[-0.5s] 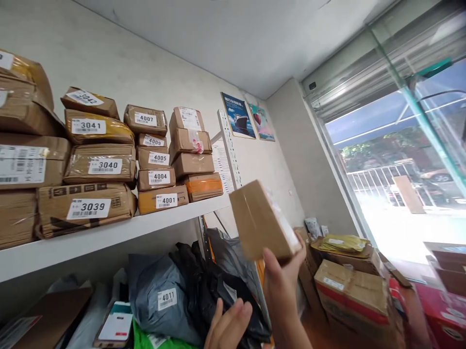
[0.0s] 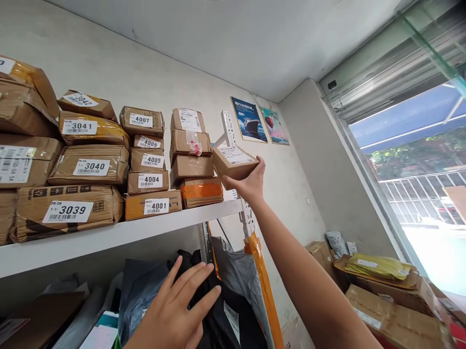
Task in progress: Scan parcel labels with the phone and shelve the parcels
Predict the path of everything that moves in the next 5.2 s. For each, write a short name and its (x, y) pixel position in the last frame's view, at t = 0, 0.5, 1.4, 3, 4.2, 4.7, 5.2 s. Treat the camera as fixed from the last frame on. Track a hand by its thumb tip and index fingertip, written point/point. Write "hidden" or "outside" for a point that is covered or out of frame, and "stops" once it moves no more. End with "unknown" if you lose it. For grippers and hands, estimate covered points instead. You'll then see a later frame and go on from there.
small brown cardboard box with shipping label: (234, 162) (234, 163) (229, 163) hidden (240, 183) (238, 182) (232, 182)
left hand: (195, 303)/(220, 289) (206, 181)/(185, 156) (213, 175)/(185, 152) (207, 189)/(195, 167) (222, 195)/(222, 177) stops
right hand: (225, 177)/(254, 156) (230, 157)/(251, 151) (217, 160)/(240, 150) unknown

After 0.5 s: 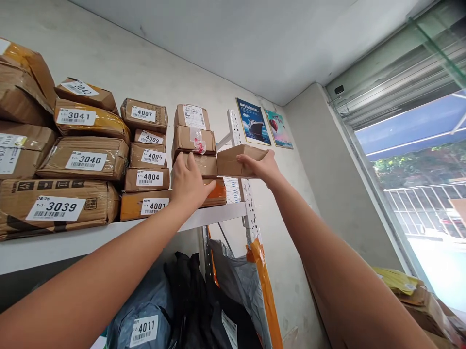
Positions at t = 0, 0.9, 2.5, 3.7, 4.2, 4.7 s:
small brown cardboard box with shipping label: (242, 162) (235, 162) hidden (247, 184) (245, 184) (238, 183)
left hand: (210, 181)/(188, 153) (216, 175)/(189, 150) (210, 190)/(199, 165) (226, 196)/(226, 177) stops
right hand: (237, 156)/(259, 152) (222, 159)/(247, 150) unknown

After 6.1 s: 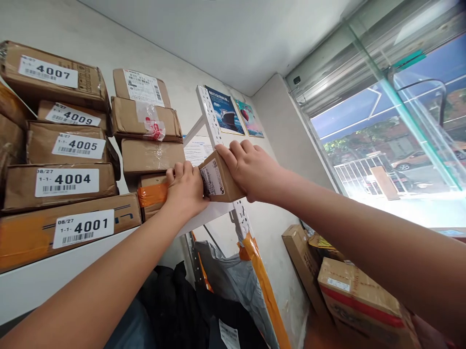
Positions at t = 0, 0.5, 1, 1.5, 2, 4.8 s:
left hand: (205, 196)/(195, 177) (202, 194)/(195, 176) (157, 210)/(156, 187) (131, 251)/(125, 211) (131, 250)/(130, 211) unknown
right hand: (246, 184)/(218, 146) (227, 195)/(201, 161) (168, 155)/(193, 139) (119, 165)/(175, 134) (122, 163)/(173, 134) unknown

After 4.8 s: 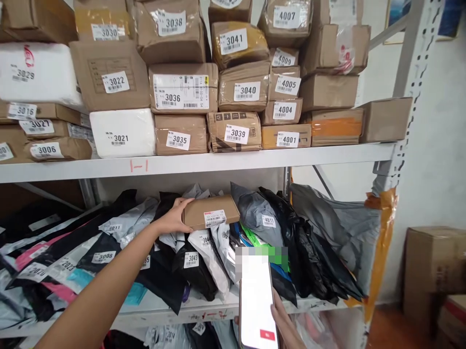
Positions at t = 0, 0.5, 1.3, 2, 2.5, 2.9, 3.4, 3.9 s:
smartphone: (257, 301) (246, 302) (222, 276) (219, 267) (219, 267) (221, 274) (216, 289) (218, 287)
flat brown box with red and white label: (211, 212) (210, 213) (210, 212) (210, 211) (210, 211) (207, 212) (211, 224) (211, 224)
left hand: (192, 230)/(194, 199) (192, 232)/(193, 200) (190, 232)/(194, 201) (191, 232)/(194, 201) (192, 232)/(194, 201) (189, 223)/(186, 197) (188, 241)/(188, 209) (189, 240)/(188, 209)
right hand: (266, 307)/(268, 280) (236, 330)/(253, 283) (236, 261)/(224, 248) (233, 254)/(219, 243) (232, 253)/(220, 243) (216, 304)/(226, 249) (204, 339)/(223, 259) (206, 334)/(219, 261)

